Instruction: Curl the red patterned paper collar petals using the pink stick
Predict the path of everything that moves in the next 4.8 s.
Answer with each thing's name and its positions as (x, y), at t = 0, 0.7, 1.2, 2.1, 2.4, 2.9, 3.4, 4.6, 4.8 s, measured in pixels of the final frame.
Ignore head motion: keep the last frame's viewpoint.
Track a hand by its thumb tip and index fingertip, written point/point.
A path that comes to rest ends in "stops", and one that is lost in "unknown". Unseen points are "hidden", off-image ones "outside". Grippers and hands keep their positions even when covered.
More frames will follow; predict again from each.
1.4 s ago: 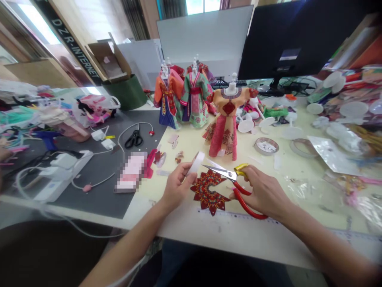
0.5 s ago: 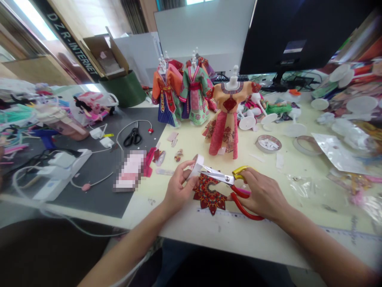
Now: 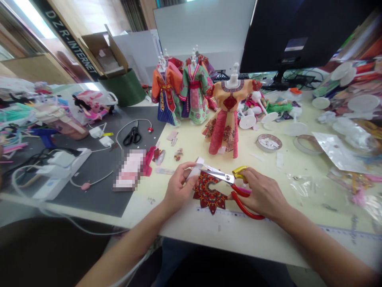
scissors with red and yellow handles: (232, 179) (231, 181) (231, 182) (231, 182) (231, 183) (232, 183) (236, 184) (237, 191) (237, 191)
roll of white double-sided tape: (195, 169) (195, 170) (196, 171) (197, 170) (197, 171) (193, 175) (185, 172) stops
left hand: (196, 176)/(196, 165) (197, 177)/(195, 166) (198, 177)/(196, 166) (199, 177)/(197, 166) (198, 177)/(196, 166) (198, 177)/(197, 168) (191, 169)/(194, 168) (195, 177)/(201, 176) (194, 176)/(201, 175)
right hand: (233, 190)/(238, 179) (233, 192)/(237, 183) (233, 192)/(239, 184) (232, 194)/(239, 187) (233, 193)/(241, 190) (232, 195)/(242, 191) (238, 198)/(246, 189) (241, 202)/(252, 200) (241, 202)/(250, 199)

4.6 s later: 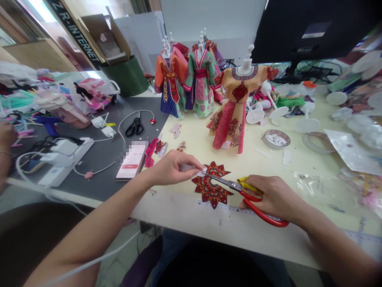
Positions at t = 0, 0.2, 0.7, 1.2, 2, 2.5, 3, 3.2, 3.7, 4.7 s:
scissors with red and yellow handles: (240, 187) (240, 187) (243, 182) (242, 176) (242, 174) (243, 173) (241, 174) (242, 174) (247, 179) (266, 161)
roll of white double-sided tape: (189, 167) (188, 168) (185, 152) (190, 144) stops
small snippet of white tape: hidden hidden (206, 169) (210, 161) (208, 163) (208, 162) (209, 153) (209, 153) (212, 155) (206, 158)
left hand: (198, 171)/(204, 170) (197, 170)/(204, 169) (187, 155)/(194, 144) (197, 154)/(200, 149) (208, 162)/(206, 165) (207, 159)/(204, 153) (211, 163)/(209, 155) (211, 163)/(209, 155) (212, 168)/(212, 156) (207, 163)/(206, 159)
right hand: (244, 198)/(255, 196) (244, 198)/(254, 196) (244, 195)/(257, 192) (243, 187)/(258, 186) (245, 184)/(252, 176) (245, 181)/(253, 168) (245, 179)/(252, 167) (246, 178)/(252, 167) (255, 184)/(259, 172) (271, 173)/(274, 161)

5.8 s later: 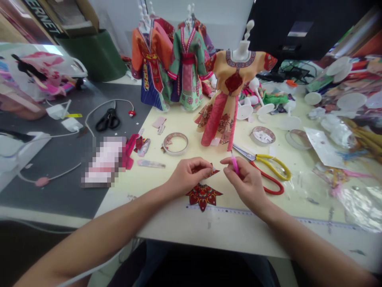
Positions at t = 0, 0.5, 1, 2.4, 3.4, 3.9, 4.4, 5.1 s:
pink stick tool: (235, 165) (230, 169) (226, 181) (221, 171) (223, 171) stops
left hand: (214, 170)/(214, 172) (215, 174)/(216, 176) (216, 172)/(215, 178) (208, 162)/(205, 164) (209, 164)/(206, 166) (207, 163)/(205, 167) (206, 165)/(206, 168) (205, 167)/(211, 167)
right hand: (224, 168)/(221, 165) (219, 176)/(219, 179) (222, 178)/(218, 175) (222, 180)/(220, 177) (223, 179)/(221, 175) stops

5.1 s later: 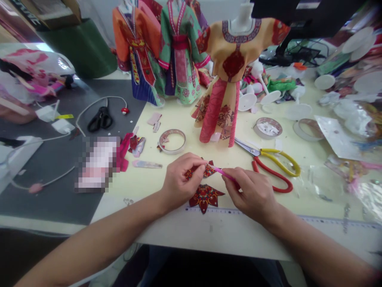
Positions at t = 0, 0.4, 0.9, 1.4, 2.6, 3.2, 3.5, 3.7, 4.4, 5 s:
small snippet of white tape: (208, 163) (209, 164) (208, 164) (207, 166) (206, 165) (208, 164) (208, 167) (208, 169) (210, 172) (211, 173)
left hand: (204, 167)/(210, 166) (203, 166)/(210, 165) (206, 166)/(210, 167) (206, 167)/(210, 169) (204, 168)/(206, 169) (206, 166)/(208, 166) (208, 169)/(207, 170) (209, 171)/(207, 172) (207, 173)/(210, 174) (210, 172)/(210, 174)
right hand: (226, 179)/(223, 174) (227, 176)/(224, 172) (227, 177)/(223, 173) (227, 178)/(223, 175) (226, 178)/(223, 174) (226, 177)/(224, 173) (226, 179)/(224, 175) (227, 181)/(224, 176) (226, 179)/(224, 187) (226, 177)/(226, 180)

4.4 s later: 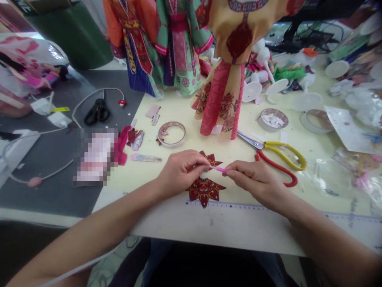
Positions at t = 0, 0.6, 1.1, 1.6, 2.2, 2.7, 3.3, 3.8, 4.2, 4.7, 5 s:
left hand: (207, 166)/(211, 168) (211, 165)/(210, 167) (211, 165)/(215, 164) (213, 168)/(215, 165) (211, 165)/(209, 164) (213, 166)/(211, 166) (211, 163)/(210, 166) (209, 161)/(214, 159) (212, 168)/(213, 167) (212, 168)/(214, 168) (210, 161)/(213, 165)
right hand: (227, 173)/(225, 180) (227, 171)/(227, 174) (232, 166)/(231, 176) (231, 166)/(232, 177) (226, 169)/(226, 176) (227, 170)/(226, 176) (226, 175)/(226, 172) (228, 167)/(229, 169) (229, 167)/(229, 173) (226, 170)/(229, 175) (228, 170)/(229, 170)

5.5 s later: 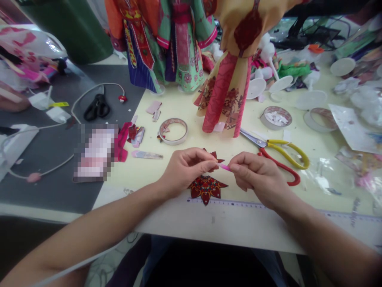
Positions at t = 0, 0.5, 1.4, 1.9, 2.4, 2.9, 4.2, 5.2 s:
left hand: (218, 164)/(216, 165) (212, 156)/(211, 156) (212, 159)/(212, 163) (220, 168)/(217, 154) (212, 155)/(213, 156) (213, 159)/(215, 162) (216, 162)/(217, 165) (212, 162)/(212, 155)
right hand: (231, 166)/(232, 172) (231, 169)/(231, 169) (229, 166)/(228, 176) (234, 161)/(229, 178) (228, 165)/(225, 172) (230, 165)/(229, 176) (226, 167)/(226, 177) (224, 166)/(225, 172)

